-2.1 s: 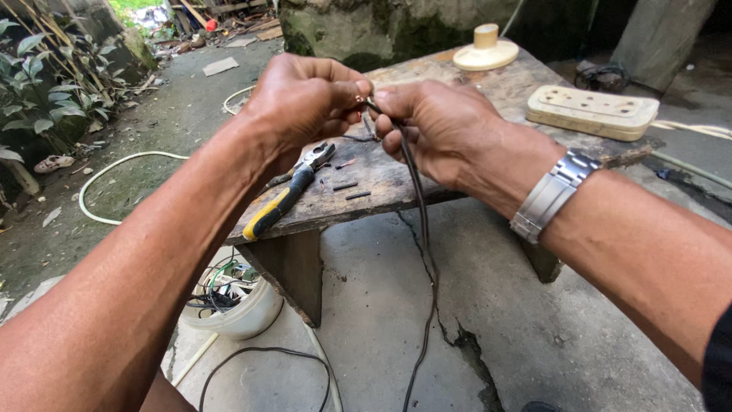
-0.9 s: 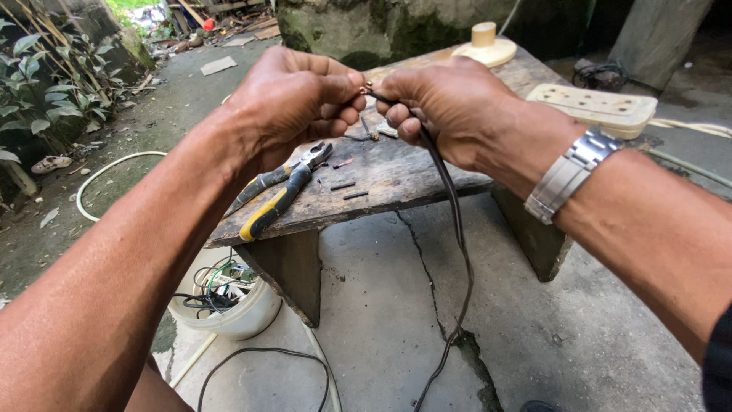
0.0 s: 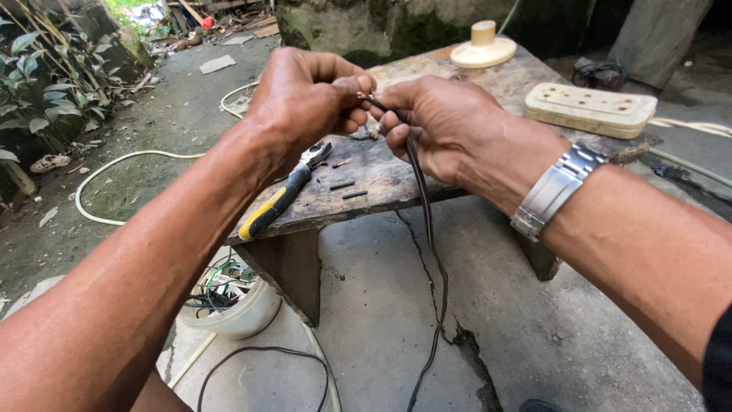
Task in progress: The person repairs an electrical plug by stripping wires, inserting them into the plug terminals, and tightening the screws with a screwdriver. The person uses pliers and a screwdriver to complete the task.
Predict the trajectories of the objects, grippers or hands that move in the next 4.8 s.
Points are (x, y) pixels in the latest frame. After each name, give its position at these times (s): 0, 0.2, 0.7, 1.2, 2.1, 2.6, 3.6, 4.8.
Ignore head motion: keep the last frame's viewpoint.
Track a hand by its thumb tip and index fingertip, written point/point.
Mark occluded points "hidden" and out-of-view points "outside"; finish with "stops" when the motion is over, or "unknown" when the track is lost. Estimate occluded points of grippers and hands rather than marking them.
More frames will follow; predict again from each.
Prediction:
black electrical cord: (443, 272) (443, 273) (462, 264) (458, 254) (463, 260) (430, 265) (443, 255) (424, 266)
white electrical plug: (385, 129) (385, 129) (385, 129) (400, 118) (408, 127) (409, 128) (412, 132) (364, 97)
left hand: (362, 78)/(371, 86) (364, 75)/(375, 92) (357, 117)/(360, 115) (391, 128)/(383, 96) (407, 141)/(382, 143) (401, 109)/(408, 124) (401, 143)/(381, 139) (344, 111)/(350, 99)
right hand: (382, 92)/(377, 103) (391, 95)/(388, 105) (437, 77)/(435, 87) (427, 87)/(421, 98) (443, 88)/(436, 99) (428, 87)/(415, 101) (449, 70)/(445, 75) (401, 94)/(403, 91)

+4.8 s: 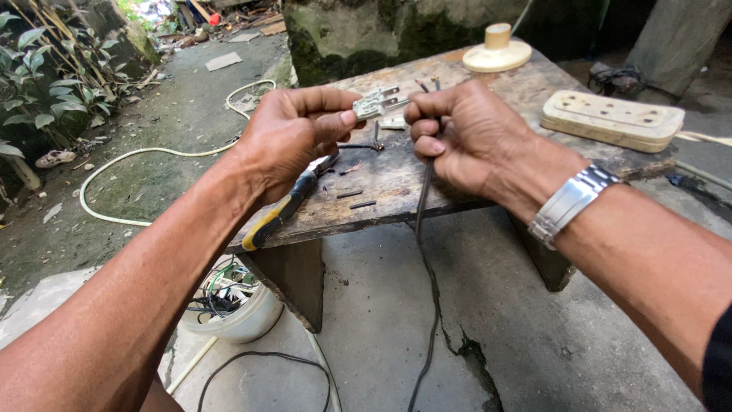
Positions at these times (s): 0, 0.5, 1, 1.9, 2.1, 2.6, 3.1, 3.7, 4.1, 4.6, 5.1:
black electrical cord: (432, 278) (420, 285) (441, 286) (446, 284) (446, 282) (444, 283) (445, 284) stops
white electrical plug: (373, 104) (381, 113) (393, 140) (402, 133) (403, 133) (413, 130) (417, 127) (417, 129) (415, 131) stops
red-handled screwdriver: (326, 120) (326, 120) (326, 120) (362, 113) (351, 82) (341, 79) (346, 86) (349, 87) (349, 86) (355, 91) (355, 86)
left hand: (353, 118)/(359, 106) (358, 118)/(371, 105) (379, 135)/(392, 123) (349, 124)/(336, 125) (321, 93)/(324, 96) (314, 61)/(315, 76) (312, 84)/(306, 69) (311, 84)/(312, 64) (310, 80)/(325, 60) (341, 71)/(310, 72) (332, 94)/(312, 63)
right hand: (412, 102)/(414, 98) (401, 110)/(391, 113) (394, 130)/(394, 140) (408, 123)/(410, 134) (410, 125)/(416, 135) (422, 125)/(425, 131) (419, 132)/(417, 141) (418, 134)/(418, 144) (417, 139)/(419, 146) (413, 151)/(417, 151) (414, 150)/(420, 150)

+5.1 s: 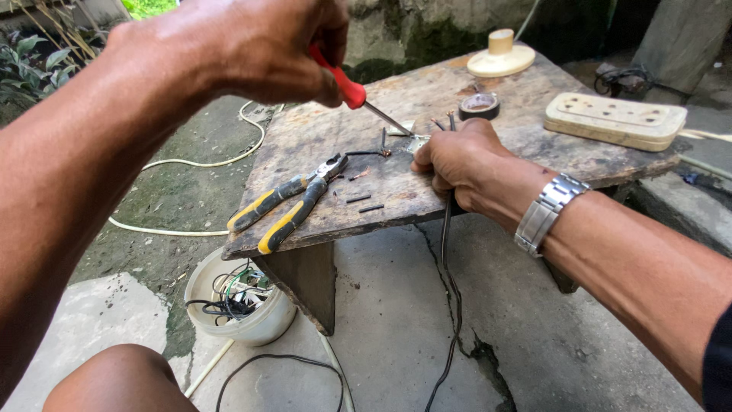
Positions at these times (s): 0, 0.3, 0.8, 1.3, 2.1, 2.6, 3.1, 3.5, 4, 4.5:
left hand: (336, 107)/(316, 78) (372, 79)/(336, 80) (327, 107)/(322, 62) (362, 81)/(337, 92) (326, 125)/(317, 79) (366, 79)/(335, 86) (356, 99)/(317, 75) (330, 115)/(326, 71) (339, 126)/(319, 77) (345, 100)/(312, 90)

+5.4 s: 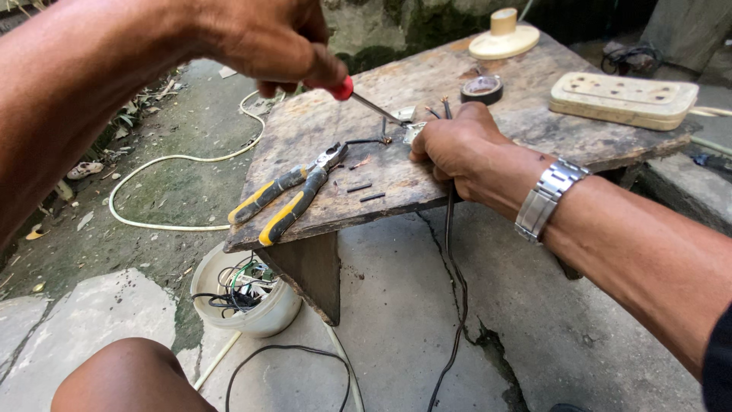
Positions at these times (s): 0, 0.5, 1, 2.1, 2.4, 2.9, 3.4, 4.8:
red-handled screwdriver: (344, 89) (341, 84) (342, 87) (339, 89) (335, 93) (335, 67) (335, 92) (341, 96)
left hand: (347, 83)/(303, 87) (332, 94)/(319, 56) (331, 107)/(316, 59) (333, 98)/(309, 79) (334, 54)/(299, 93) (345, 83)/(302, 73) (340, 102)/(304, 91) (316, 126)/(314, 87)

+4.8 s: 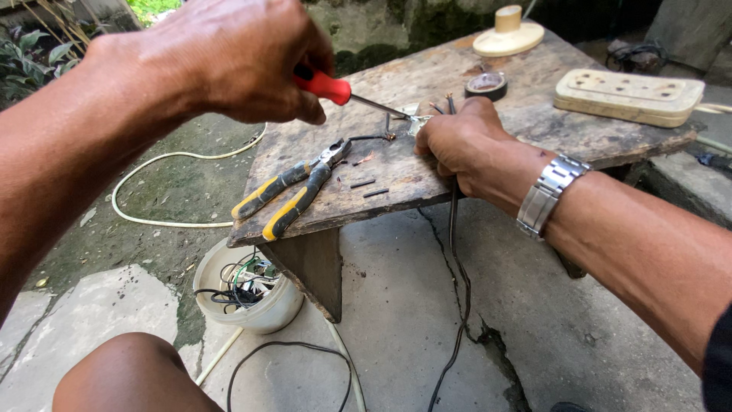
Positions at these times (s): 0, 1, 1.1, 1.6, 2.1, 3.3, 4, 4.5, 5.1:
black electrical cord: (467, 279) (466, 270) (473, 270) (462, 275) (463, 276) (462, 282) (464, 294) (459, 290) (465, 286)
white electrical plug: (417, 124) (401, 100) (411, 101) (420, 99) (421, 104) (402, 113) (417, 128) (422, 121) (419, 121)
red-handled screwdriver: (342, 93) (306, 93) (317, 101) (323, 106) (322, 113) (370, 72) (381, 96) (372, 113) (375, 111)
left hand: (317, 124)/(315, 83) (316, 85)/(290, 108) (317, 108)/(278, 121) (326, 102)/(293, 128) (327, 115)/(285, 133) (380, 107)/(373, 105) (391, 112)/(387, 142) (360, 149)/(365, 153) (370, 144)/(372, 146)
right hand: (422, 145)/(429, 141) (406, 112)/(407, 111) (406, 112)/(408, 108) (419, 115)/(429, 110) (414, 124)/(423, 116) (400, 110)/(410, 125) (415, 149)/(417, 154) (427, 136)/(441, 128) (419, 130)/(424, 140)

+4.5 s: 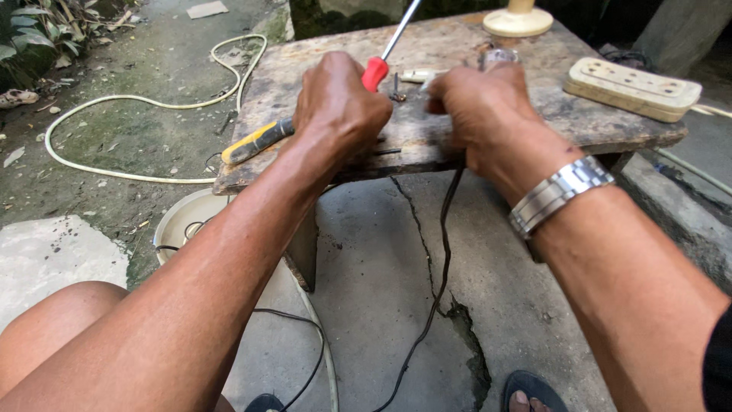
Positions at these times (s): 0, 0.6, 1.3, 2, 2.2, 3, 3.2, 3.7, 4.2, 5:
black electrical cord: (447, 257) (452, 254) (463, 248) (441, 244) (463, 249) (466, 234) (449, 234) (442, 248) (440, 247) (447, 247)
white electrical plug: (432, 80) (429, 80) (463, 70) (437, 63) (471, 63) (467, 51) (443, 54) (420, 84) (411, 87) (432, 78)
red-handled screwdriver: (377, 66) (380, 66) (386, 99) (356, 98) (392, 93) (389, 92) (370, 95) (340, 126) (330, 121) (354, 114)
left hand: (358, 105)/(364, 109) (369, 101)/(371, 104) (364, 117)/(371, 112) (344, 111)/(343, 105) (359, 106)/(363, 111) (383, 67)/(393, 93) (386, 98)/(372, 120) (327, 101)/(345, 140) (321, 128)/(298, 158) (349, 109)/(341, 138)
right hand: (435, 97)/(450, 91) (427, 91)/(430, 102) (462, 73)/(459, 82) (431, 66)/(430, 82) (466, 68)/(464, 82) (457, 60)/(458, 71) (431, 67)/(434, 77) (410, 98)/(411, 104) (407, 107)/(408, 119) (428, 89)/(426, 90)

